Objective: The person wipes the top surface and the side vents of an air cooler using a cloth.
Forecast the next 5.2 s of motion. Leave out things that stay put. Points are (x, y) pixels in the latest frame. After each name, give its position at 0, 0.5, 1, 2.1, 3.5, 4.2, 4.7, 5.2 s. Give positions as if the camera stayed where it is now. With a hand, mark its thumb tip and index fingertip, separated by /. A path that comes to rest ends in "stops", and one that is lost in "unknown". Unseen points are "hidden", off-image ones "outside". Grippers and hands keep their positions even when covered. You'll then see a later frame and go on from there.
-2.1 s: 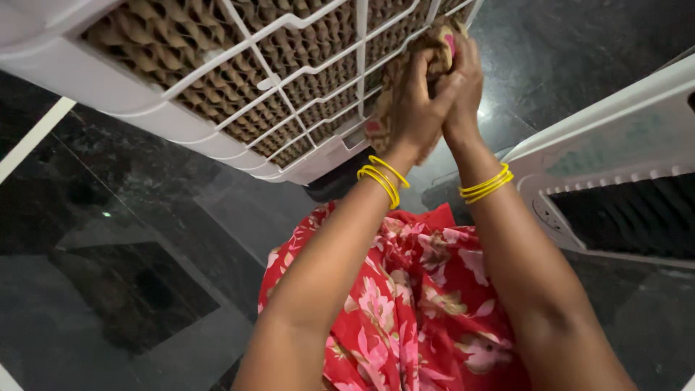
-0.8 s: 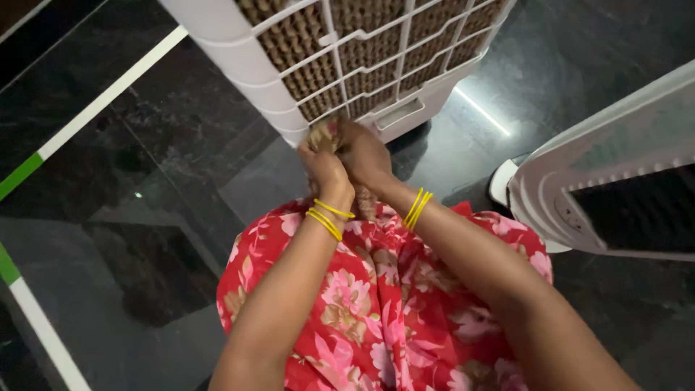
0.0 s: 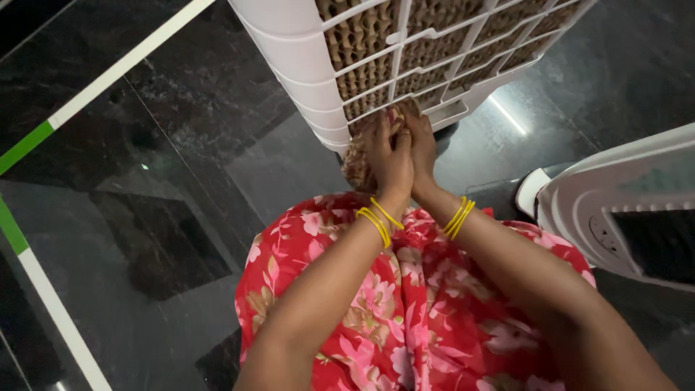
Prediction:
tan patterned cloth: (367, 147) (376, 135) (405, 153) (414, 131) (478, 145) (434, 127) (449, 143) (441, 134)
left hand: (404, 130)/(388, 109) (395, 143)/(382, 113) (408, 127)/(407, 127) (431, 127)/(426, 95) (476, 111)/(475, 98) (433, 151)/(414, 136) (412, 139)/(400, 126) (408, 145)/(401, 143)
right hand: (397, 126)/(396, 103) (392, 144)/(396, 113) (411, 127)/(402, 111) (438, 121)/(436, 92) (481, 111)/(485, 92) (445, 107)/(452, 91) (448, 135)/(446, 122) (445, 121)/(448, 103)

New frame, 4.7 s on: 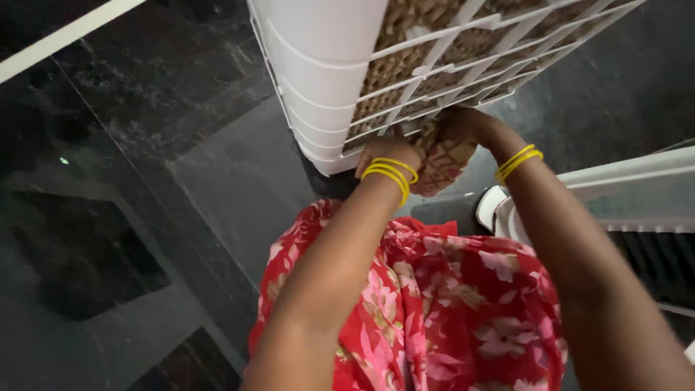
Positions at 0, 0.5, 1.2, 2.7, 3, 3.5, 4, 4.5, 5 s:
tan patterned cloth: (439, 155) (439, 150) (416, 156) (442, 138) (458, 135) (456, 146) (437, 148) (435, 150) (384, 181)
left hand: (410, 152)/(396, 136) (405, 158)/(397, 154) (409, 138)/(399, 138) (398, 151)/(377, 154) (399, 151)/(389, 149) (408, 142)/(394, 144) (417, 144)/(417, 129) (430, 138)/(428, 126) (431, 118)/(425, 117)
right hand: (439, 147)/(436, 134) (445, 137)/(448, 118) (397, 168)/(405, 131) (466, 129)/(484, 113) (495, 116)/(513, 96) (419, 155)/(436, 131) (411, 141)/(424, 139) (474, 128)/(488, 120) (384, 161)/(409, 143)

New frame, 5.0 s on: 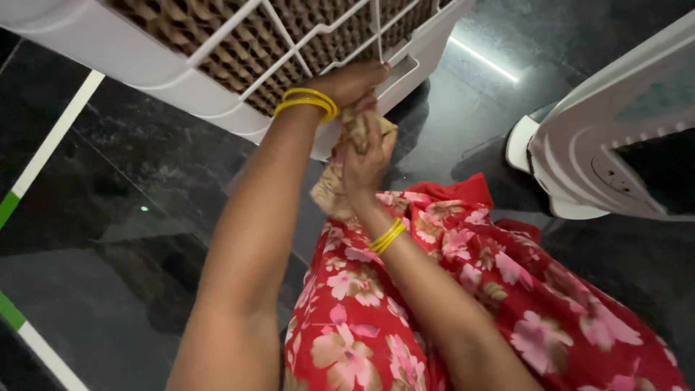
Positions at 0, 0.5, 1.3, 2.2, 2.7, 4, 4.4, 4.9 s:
tan patterned cloth: (353, 154) (349, 159) (329, 143) (294, 164) (338, 149) (320, 148) (314, 157) (307, 166)
left hand: (381, 70)/(382, 71) (391, 67)/(392, 66) (301, 149)/(306, 140) (273, 165)/(270, 152) (322, 175)/(310, 161) (296, 152)/(297, 150) (282, 143)/(289, 136) (292, 147)/(286, 150)
right hand: (347, 134)/(364, 105) (350, 116)/(363, 106) (354, 109)/(352, 109) (310, 146)/(325, 123) (336, 128)/(342, 118) (367, 109)/(361, 103) (356, 120)/(352, 116) (336, 135)/(330, 134)

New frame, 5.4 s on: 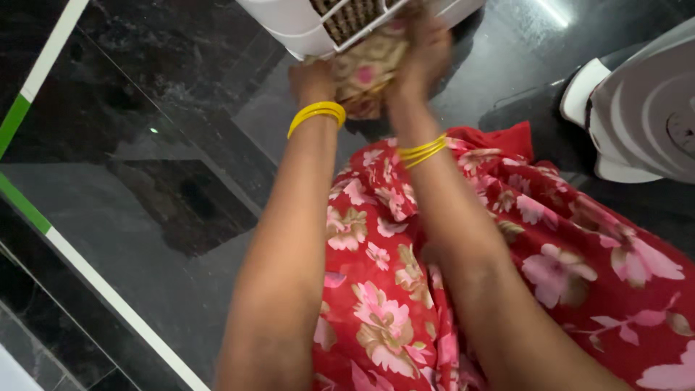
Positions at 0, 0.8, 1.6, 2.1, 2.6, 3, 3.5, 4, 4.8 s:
tan patterned cloth: (364, 72) (356, 75) (367, 76) (372, 69) (368, 77) (361, 90) (366, 86) (371, 85) (400, 45)
left hand: (323, 65)/(323, 66) (323, 63)/(317, 58) (323, 59)/(316, 58) (345, 70)/(336, 69) (343, 60)/(339, 75) (320, 76)/(314, 84) (344, 83)/(339, 88) (364, 65)/(350, 75) (379, 46)/(376, 11)
right hand: (423, 21)/(416, 27) (379, 38)/(380, 43) (371, 61)/(387, 38) (386, 49)/(388, 44) (397, 26)/(398, 48) (350, 68)/(356, 58) (358, 60)/(362, 54) (380, 43)/(374, 53) (427, 31)/(406, 19)

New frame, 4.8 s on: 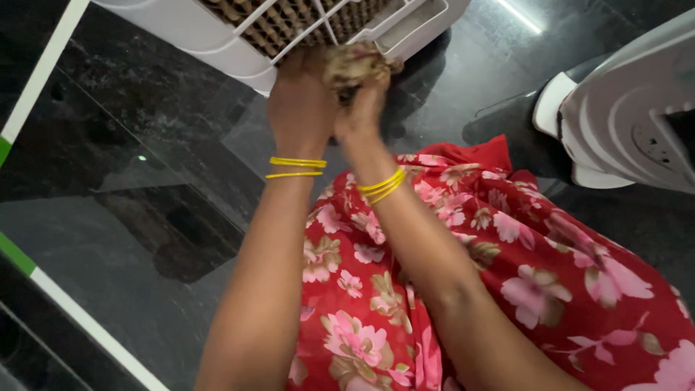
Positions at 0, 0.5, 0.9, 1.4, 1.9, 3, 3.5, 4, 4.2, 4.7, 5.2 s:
tan patterned cloth: (354, 72) (351, 85) (310, 142) (395, 75) (417, 59) (374, 69) (371, 76) (391, 88) (386, 84) (419, 52) (388, 86)
left hand: (327, 80)/(320, 47) (330, 88)/(320, 58) (324, 83)/(314, 53) (318, 81)/(312, 53) (315, 73)/(312, 73) (333, 67)/(333, 69) (320, 62)/(319, 64) (343, 70)/(341, 75) (341, 85)/(336, 81) (326, 86)/(330, 91) (329, 85)/(330, 90)
right hand: (379, 57)/(357, 47) (365, 72)/(373, 43) (338, 90)/(319, 85) (432, 48)/(427, 38) (369, 66)/(381, 41) (380, 89)/(359, 41) (367, 51)/(360, 24) (378, 68)/(377, 55) (381, 68)/(376, 48) outside (377, 99)/(380, 56)

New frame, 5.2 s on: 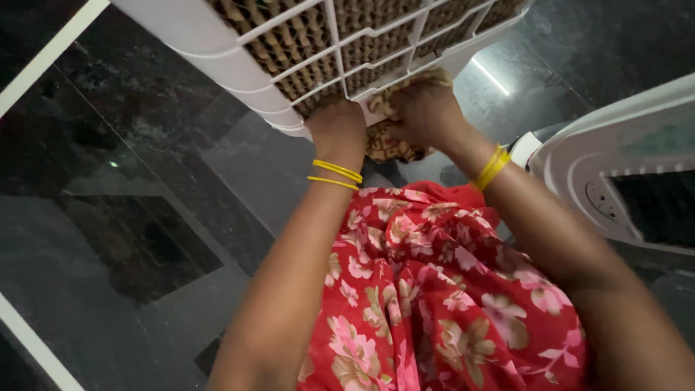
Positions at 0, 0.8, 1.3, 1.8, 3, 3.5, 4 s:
tan patterned cloth: (400, 122) (398, 134) (395, 135) (405, 129) (423, 124) (438, 115) (421, 103)
left hand: (348, 113)/(348, 117) (346, 120)/(342, 120) (353, 120)/(351, 119) (351, 120)/(346, 121) (420, 90)/(429, 52) (435, 78)/(434, 40) (436, 75)/(432, 39)
right hand: (389, 131)/(396, 96) (407, 116)/(411, 80) (393, 115)/(394, 103) (418, 101)/(421, 87) (442, 71)/(438, 72) (455, 56)/(453, 53) (467, 52)/(478, 51)

